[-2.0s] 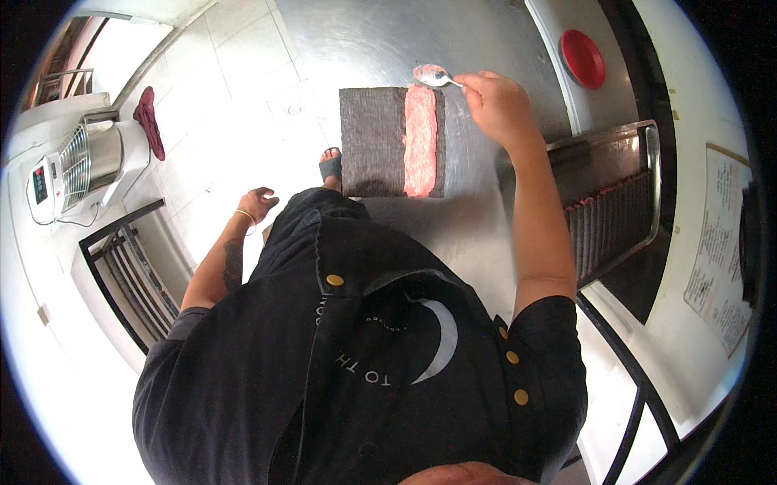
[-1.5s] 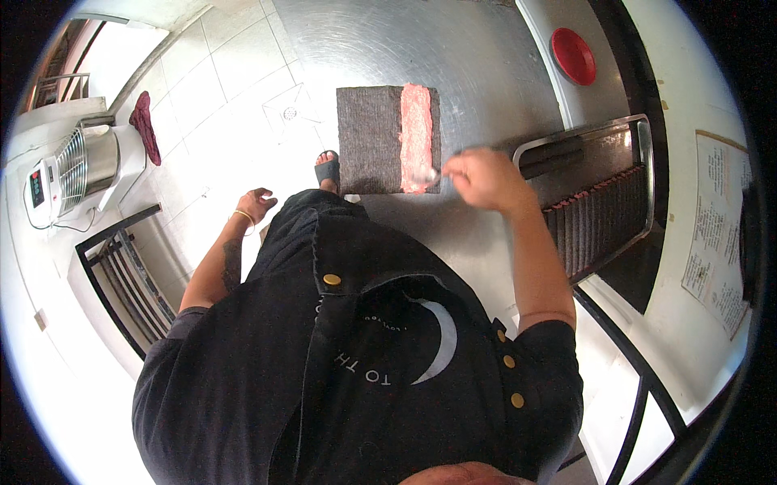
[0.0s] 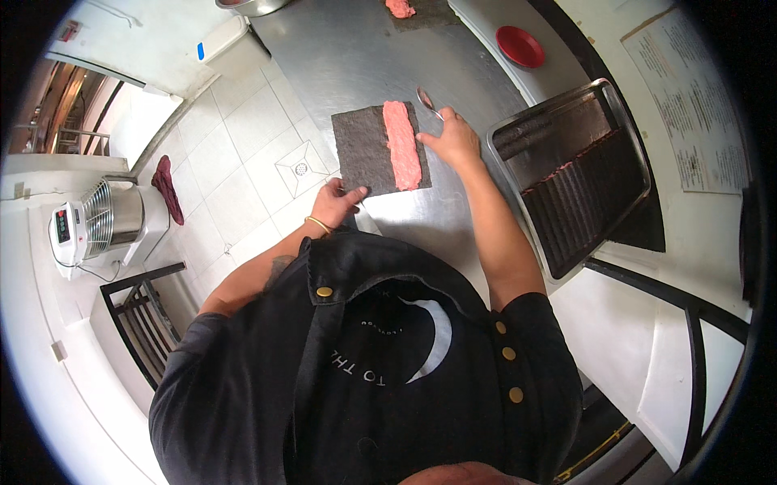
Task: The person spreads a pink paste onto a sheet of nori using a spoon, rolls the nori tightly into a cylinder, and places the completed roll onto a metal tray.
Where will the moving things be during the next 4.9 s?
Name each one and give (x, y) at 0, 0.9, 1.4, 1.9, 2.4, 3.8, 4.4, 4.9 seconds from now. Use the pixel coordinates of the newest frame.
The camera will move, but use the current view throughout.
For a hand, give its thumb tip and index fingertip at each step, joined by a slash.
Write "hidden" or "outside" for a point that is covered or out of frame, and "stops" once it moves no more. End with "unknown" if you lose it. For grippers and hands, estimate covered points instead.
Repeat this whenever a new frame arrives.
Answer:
metal spoon: (433, 108) (427, 160) (380, 188) (375, 168) (455, 223) (395, 172) (428, 189) (381, 162)
nori sheet with pink paste strip: (380, 149) (386, 141) (388, 133) stops
left hand: (363, 187)/(351, 185) (358, 108)/(348, 105) (324, 166)/(343, 150) (323, 177)/(349, 153) (322, 176)/(348, 151) (321, 175)/(345, 152) (320, 177)/(349, 158) (319, 176)/(350, 163)
right hand: (423, 136)/(444, 115) (388, 182)/(440, 166) (391, 207)/(393, 197) (378, 183)/(379, 176) (444, 247)/(454, 230) (398, 208)/(403, 184) (418, 217)/(426, 196) (388, 192)/(395, 171)

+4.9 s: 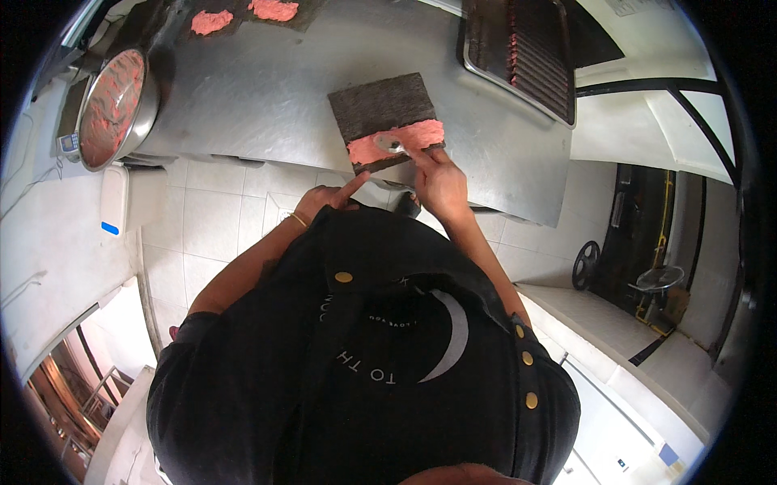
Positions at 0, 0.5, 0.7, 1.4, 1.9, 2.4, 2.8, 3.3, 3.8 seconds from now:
metal spoon: (401, 149) (417, 150) (369, 171) (409, 148) (425, 144) (442, 140) (424, 159) (477, 135) (457, 132)
left hand: (344, 207)/(361, 173) (354, 212)/(360, 175) (350, 218)/(356, 190) (326, 225)/(327, 205) (321, 220)/(325, 205) (328, 211)/(327, 200) (347, 211)/(352, 176) stops
right hand: (430, 166)/(419, 146) (432, 170)/(426, 155) (393, 186)/(384, 170) (417, 173)/(411, 151) (430, 171)/(423, 150) (458, 160)/(453, 144) (446, 169)/(436, 161) (491, 158)/(486, 144) (469, 158)/(462, 138)

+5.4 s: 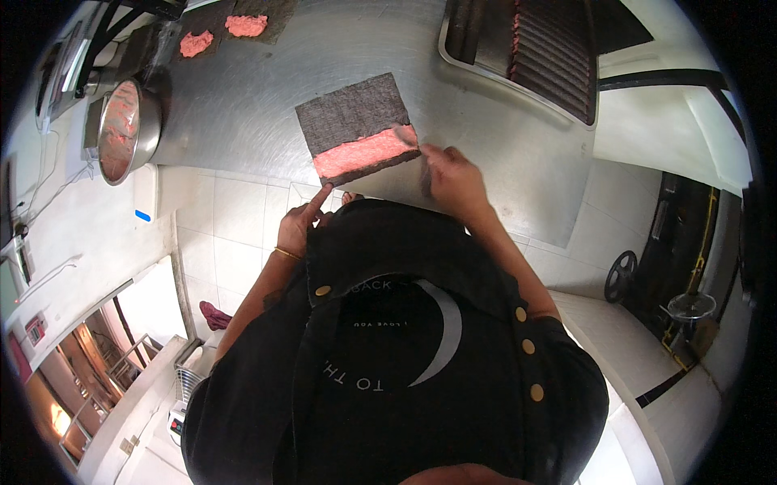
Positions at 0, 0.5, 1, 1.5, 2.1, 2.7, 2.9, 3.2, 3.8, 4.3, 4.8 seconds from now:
metal spoon: (415, 143) (411, 140) (372, 167) (378, 163) (364, 124) (324, 141) (340, 133) (384, 101) (386, 107) (389, 112) outside
left hand: (327, 218)/(329, 185) (325, 218)/(330, 184) (327, 216)/(333, 181) (330, 216)/(335, 180) (308, 139)/(325, 125) (304, 132)/(322, 123) (304, 136)/(322, 122) (307, 136)/(323, 122) (307, 136)/(322, 123) (308, 136)/(321, 123) (285, 200)/(281, 193)
right hand: (437, 163)/(427, 145) (429, 164)/(420, 144) (407, 187)/(400, 167) (415, 177)/(401, 160) (398, 105)/(384, 107) (347, 113)/(335, 122) (365, 108)/(354, 117) (411, 81)/(394, 84) (408, 87)/(396, 92) (411, 89)/(399, 90) (400, 6)/outside

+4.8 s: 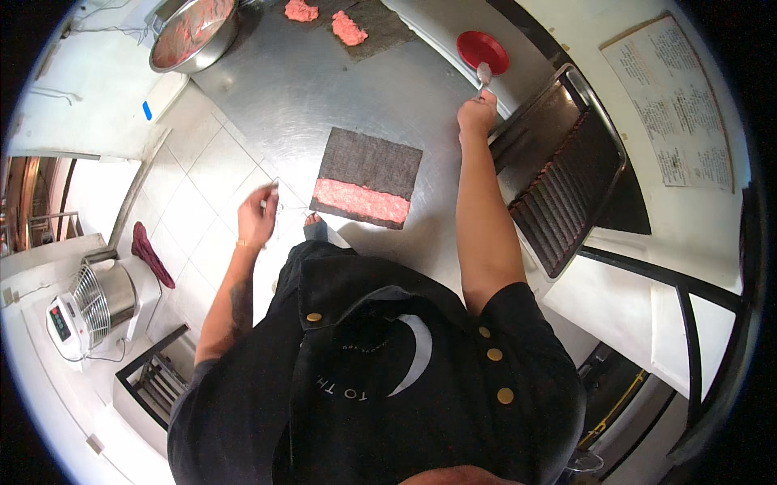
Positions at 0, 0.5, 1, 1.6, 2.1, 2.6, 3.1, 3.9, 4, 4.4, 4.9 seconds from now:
left hand: (275, 193)/(275, 184) (306, 225)/(306, 210) (321, 212)/(324, 207) (324, 204)/(329, 196) (316, 207)/(321, 198) (324, 210)/(325, 203) (336, 181)/(333, 177) (336, 176)/(332, 170) (338, 184)/(337, 173) (341, 222)/(354, 191) (350, 210)/(362, 182)
right hand: (470, 101)/(477, 92) (442, 129)/(456, 113) (387, 235)/(395, 227) (366, 221)/(370, 215) (367, 223)/(369, 220) (365, 220)/(369, 214) (375, 193)/(379, 188) (354, 221)/(362, 191) (353, 222)/(363, 192) (352, 220)/(365, 191) (360, 216)/(375, 187)

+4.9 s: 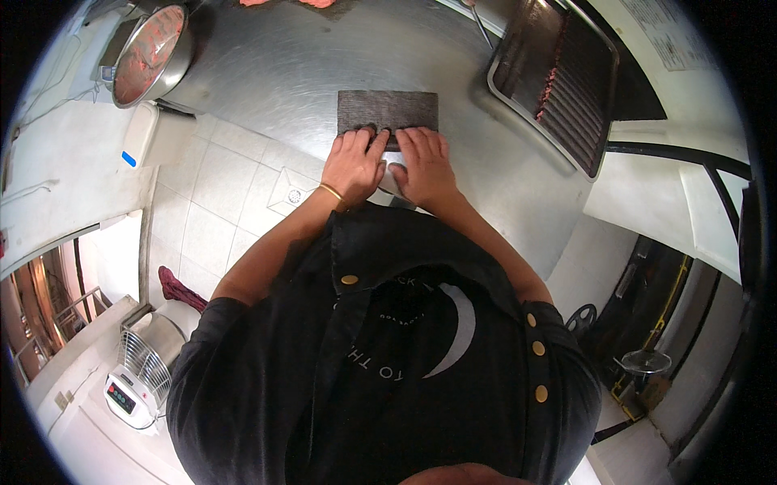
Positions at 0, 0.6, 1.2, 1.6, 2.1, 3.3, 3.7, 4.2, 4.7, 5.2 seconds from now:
left hand: (382, 164)/(386, 133) (393, 157)/(398, 133) (382, 155)/(385, 133) (356, 157)/(355, 132) (356, 157)/(362, 136) (387, 152)/(389, 133) (386, 151)/(388, 133) (351, 153)/(352, 130) (379, 153)/(382, 135) (383, 144)/(384, 130)
right hand: (394, 167)/(400, 133) (411, 162)/(417, 134) (400, 159)/(404, 134) (438, 160)/(449, 131) (412, 162)/(416, 135) (398, 157)/(397, 133) (410, 155)/(407, 132) (422, 154)/(422, 132) (396, 157)/(394, 134) (395, 146)/(394, 127)

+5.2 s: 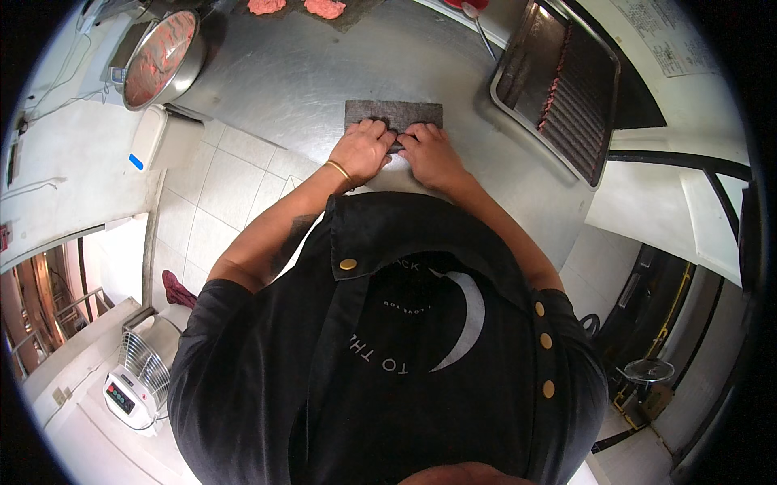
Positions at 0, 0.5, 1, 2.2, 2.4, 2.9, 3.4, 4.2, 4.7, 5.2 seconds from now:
left hand: (388, 154)/(390, 139) (390, 151)/(390, 135) (394, 155)/(399, 134) (372, 157)/(372, 137) (373, 159)/(372, 138) (380, 160)/(380, 139) (382, 160)/(384, 143) (364, 167)/(367, 138) (388, 164)/(383, 143) (370, 165)/(372, 146)
right hand: (401, 156)/(399, 137) (400, 158)/(402, 139) (413, 159)/(417, 142) (431, 156)/(432, 139) (430, 158)/(432, 140) (409, 162)/(408, 141) (409, 163)/(409, 146) (410, 167)/(410, 143) (396, 165)/(395, 148) (414, 166)/(414, 148)

